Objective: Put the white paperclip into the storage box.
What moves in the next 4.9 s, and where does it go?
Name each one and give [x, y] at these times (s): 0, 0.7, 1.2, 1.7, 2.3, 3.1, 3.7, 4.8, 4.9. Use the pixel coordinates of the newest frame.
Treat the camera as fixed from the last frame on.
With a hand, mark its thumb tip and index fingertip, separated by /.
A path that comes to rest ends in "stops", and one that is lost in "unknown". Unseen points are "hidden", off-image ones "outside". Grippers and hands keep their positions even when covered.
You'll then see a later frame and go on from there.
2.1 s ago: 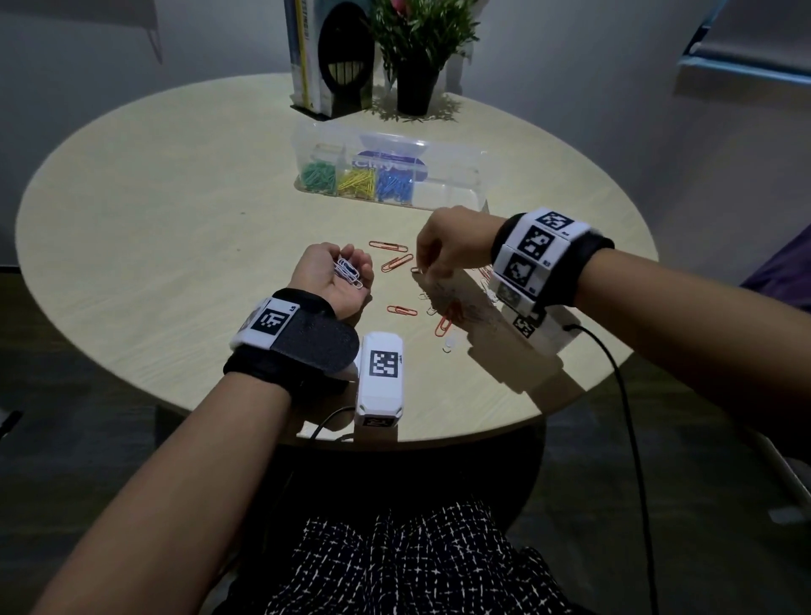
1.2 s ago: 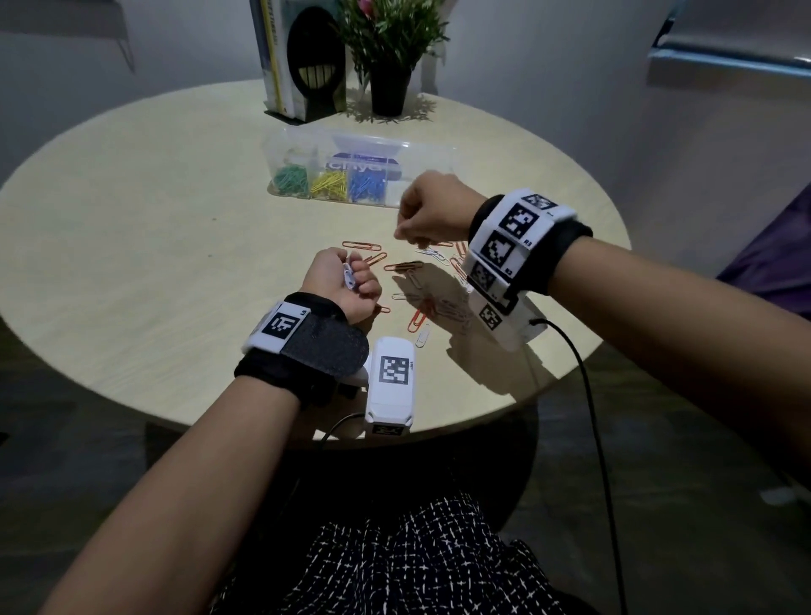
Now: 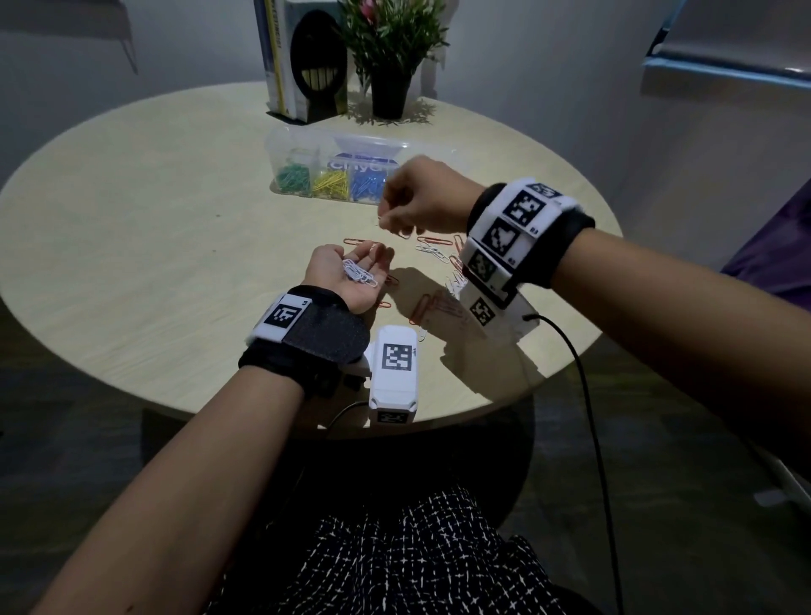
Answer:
bunch of white paperclips: [359, 271] [376, 252] [392, 264] [378, 258] [351, 254] [376, 253] [355, 255] [353, 283] [350, 287]
left hand: [346, 248]/[374, 240] [385, 232]/[376, 236] [384, 242]/[404, 235] [386, 244]/[379, 241] [358, 239]/[359, 234] [375, 241]/[383, 232] [348, 235]/[369, 228] [347, 260]/[350, 252] [344, 262]/[348, 258]
right hand: [380, 221]/[382, 226] [454, 282]/[466, 272] [458, 245]/[458, 234] [470, 285]/[470, 277] [437, 267]/[430, 258] [412, 207]/[417, 211] [422, 247]/[421, 238] [459, 286]/[455, 280] [440, 296]/[428, 284]

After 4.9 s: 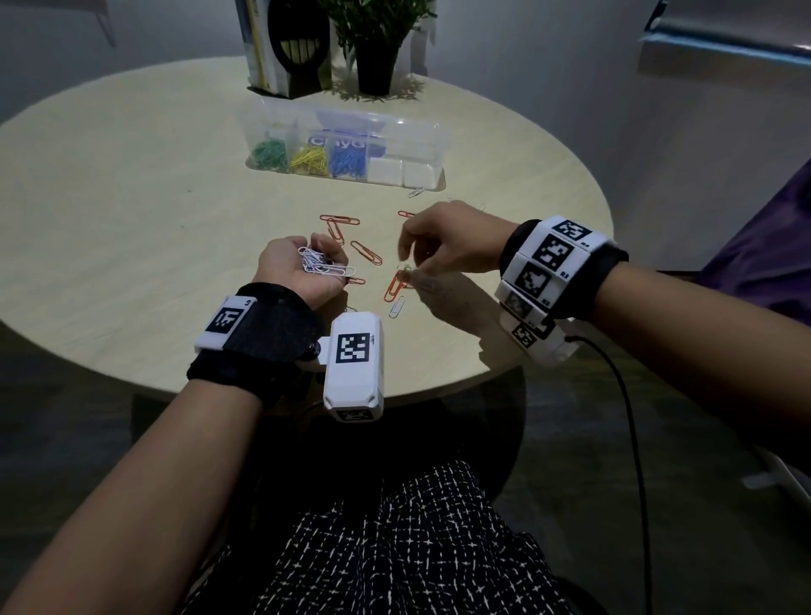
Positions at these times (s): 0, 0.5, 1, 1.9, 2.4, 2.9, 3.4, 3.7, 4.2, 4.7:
bunch of white paperclips: [322, 262] [309, 272] [374, 281] [381, 255] [379, 263] [378, 268] [349, 260] [334, 253] [347, 251] [352, 184]
left hand: [317, 236]/[319, 231] [302, 243]/[305, 235] [363, 245]/[378, 242] [396, 231]/[380, 231] [377, 240]/[384, 233] [384, 251]/[373, 247] [354, 239]/[350, 235] [330, 215]/[327, 236] [328, 229]/[348, 220] [345, 166]/[344, 172]
right hand: [414, 272]/[403, 259] [410, 292]/[399, 292] [388, 223]/[381, 210] [454, 275]/[446, 267] [456, 293]/[458, 292] [408, 217]/[413, 221] [435, 269]/[430, 273] [423, 284]/[421, 276] [402, 232]/[397, 226] [404, 160]/[401, 164]

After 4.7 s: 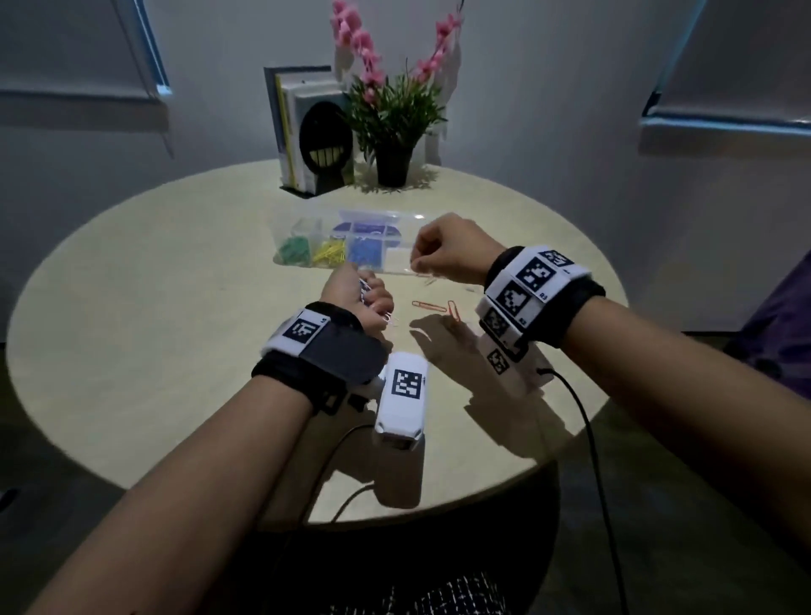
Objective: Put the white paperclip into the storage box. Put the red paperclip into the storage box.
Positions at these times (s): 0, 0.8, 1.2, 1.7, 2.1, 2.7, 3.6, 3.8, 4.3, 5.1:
bunch of white paperclips: [365, 292] [390, 267] [398, 259] stops
bunch of white paperclips: hidden hidden hidden hidden hidden hidden [417, 337] [408, 333] [379, 323] [386, 325]
left hand: [360, 268]/[358, 278] [416, 210]/[416, 218] [364, 184]/[368, 185] [345, 283]/[339, 286] [347, 305]/[355, 298] [412, 315]/[409, 318] [409, 309]/[435, 306] [405, 313]/[410, 311] [387, 305]/[387, 301] [377, 300]/[399, 290]
right hand: [414, 264]/[412, 265] [446, 281]/[436, 285] [436, 280]/[433, 282] [445, 314]/[434, 307] [433, 349]/[429, 346] [458, 294]/[457, 292] [424, 295]/[424, 292] [453, 289]/[448, 290] [462, 323]/[459, 318] [399, 286]/[398, 282]

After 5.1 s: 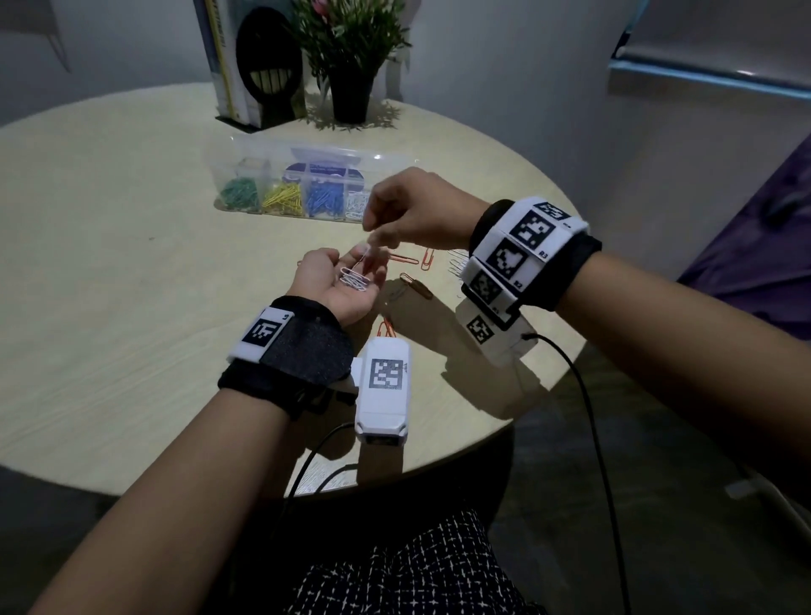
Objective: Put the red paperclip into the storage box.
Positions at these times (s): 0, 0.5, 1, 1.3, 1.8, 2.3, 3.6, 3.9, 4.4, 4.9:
bunch of white paperclips: [355, 279] [325, 275] [330, 270] [324, 271] [318, 267] [313, 268] [391, 276] [383, 266] [386, 264] [401, 269]
left hand: [343, 252]/[369, 240] [341, 256]/[326, 264] [346, 248]/[334, 258] [343, 247]/[330, 259] [337, 244]/[321, 255] [337, 245]/[316, 253] [404, 257]/[399, 263] [399, 247]/[387, 254] [398, 243]/[392, 248] [402, 248]/[412, 244]
right hand: [370, 234]/[368, 231] [402, 285]/[395, 279] [416, 288]/[412, 270] [406, 289]/[404, 274] [410, 290]/[410, 279] [426, 266]/[418, 257] [460, 240]/[455, 239] [469, 253]/[475, 252] [478, 254]/[472, 249] [476, 268]/[473, 264]

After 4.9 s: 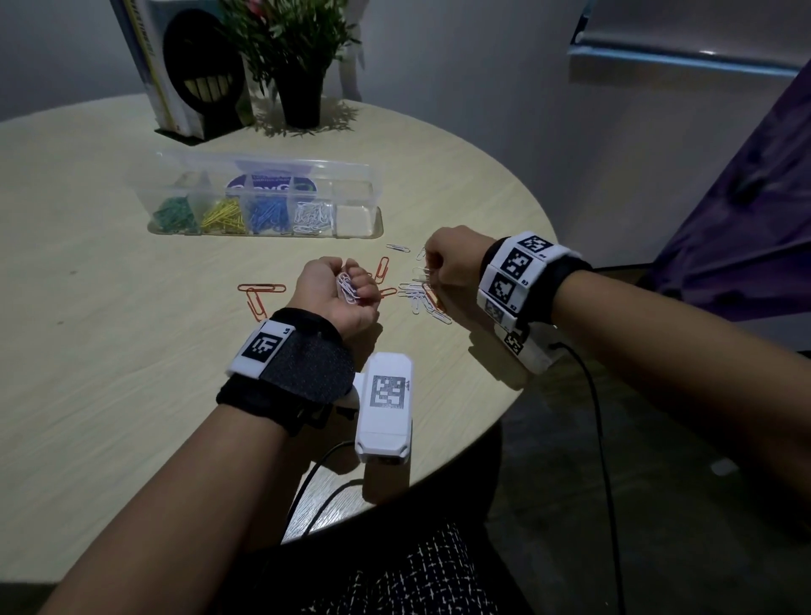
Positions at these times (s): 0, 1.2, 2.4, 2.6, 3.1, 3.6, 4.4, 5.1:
bunch of white paperclips: [347, 287] [332, 264] [319, 279] [317, 282] [339, 289] [342, 289] [336, 295] [345, 312]
left hand: [349, 263]/[355, 261] [346, 240]/[337, 243] [338, 256]/[322, 265] [334, 258]/[321, 268] [334, 264]/[345, 259] [357, 267]/[349, 270] [330, 270]/[346, 266] [349, 287]/[356, 288]
right hand: [433, 276]/[431, 272] [404, 242]/[404, 239] [418, 288]/[418, 287] [411, 270]/[407, 265] [395, 267]/[397, 263] [420, 279]/[429, 273] [403, 301]/[408, 290] [403, 272]/[408, 268]

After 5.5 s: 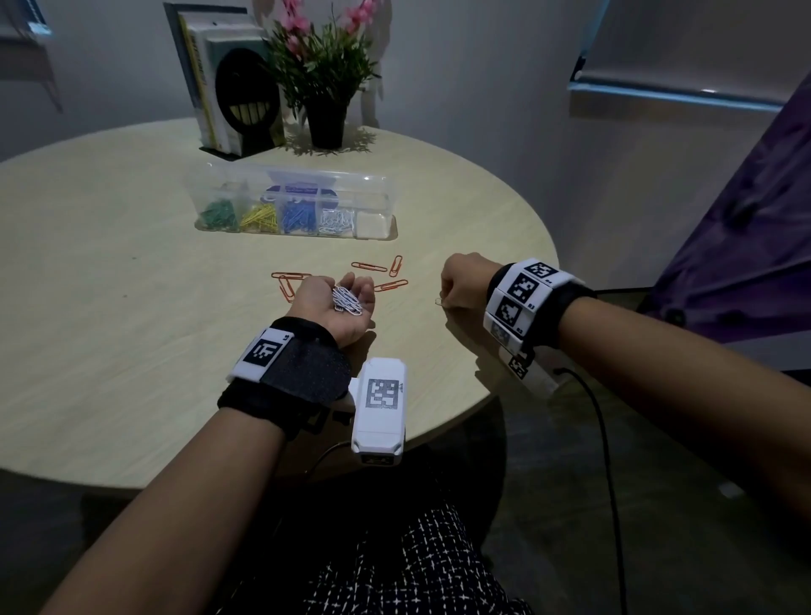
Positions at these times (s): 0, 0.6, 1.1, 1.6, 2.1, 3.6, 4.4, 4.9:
bunch of white paperclips: [346, 299] hidden hidden [336, 217] stops
bunch of red paperclips: hidden hidden hidden hidden hidden [222, 305] [241, 316] [230, 321]
left hand: [339, 281]/[356, 273] [319, 209]/[316, 207] [339, 155]/[348, 172] [296, 141]/[311, 143] [224, 249]/[237, 238] [209, 288]/[222, 272] [230, 303]/[238, 287] [221, 305]/[232, 290]
right hand: [444, 298]/[447, 294] [379, 224]/[376, 229] [392, 253]/[387, 247] [392, 258]/[390, 258] [369, 263]/[370, 260] [289, 276]/[295, 269] [316, 306]/[322, 296] [302, 339]/[306, 327]

